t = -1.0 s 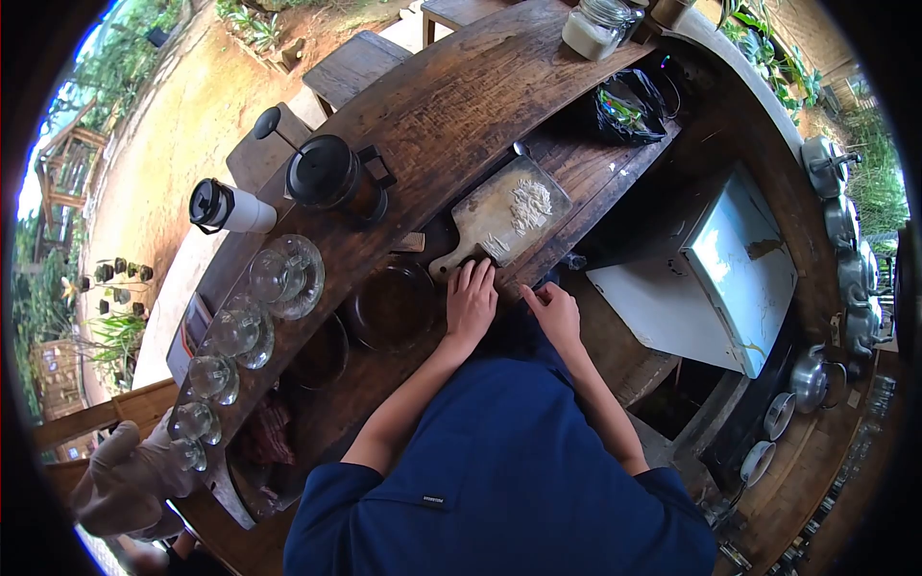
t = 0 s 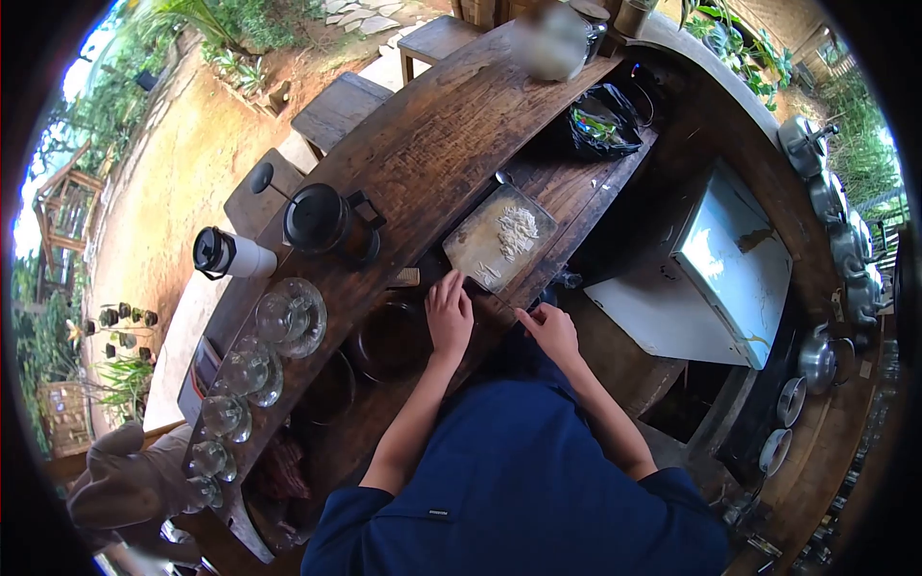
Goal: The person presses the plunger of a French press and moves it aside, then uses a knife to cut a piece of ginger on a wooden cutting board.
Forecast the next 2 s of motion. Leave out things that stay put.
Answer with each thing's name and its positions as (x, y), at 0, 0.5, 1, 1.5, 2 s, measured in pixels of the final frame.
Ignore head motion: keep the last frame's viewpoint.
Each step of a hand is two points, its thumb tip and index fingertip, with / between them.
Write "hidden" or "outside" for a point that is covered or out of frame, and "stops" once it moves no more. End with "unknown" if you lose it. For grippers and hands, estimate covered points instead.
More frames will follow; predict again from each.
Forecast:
small kitchen knife: (506, 308) (523, 265) (529, 246) (533, 250) (524, 254)
left hand: (464, 292)/(462, 276) (461, 302)/(453, 283) stops
right hand: (518, 312)/(533, 327) (536, 273)/(547, 292) (541, 255)/(553, 274) (545, 266)/(555, 285) (537, 271)/(549, 278)

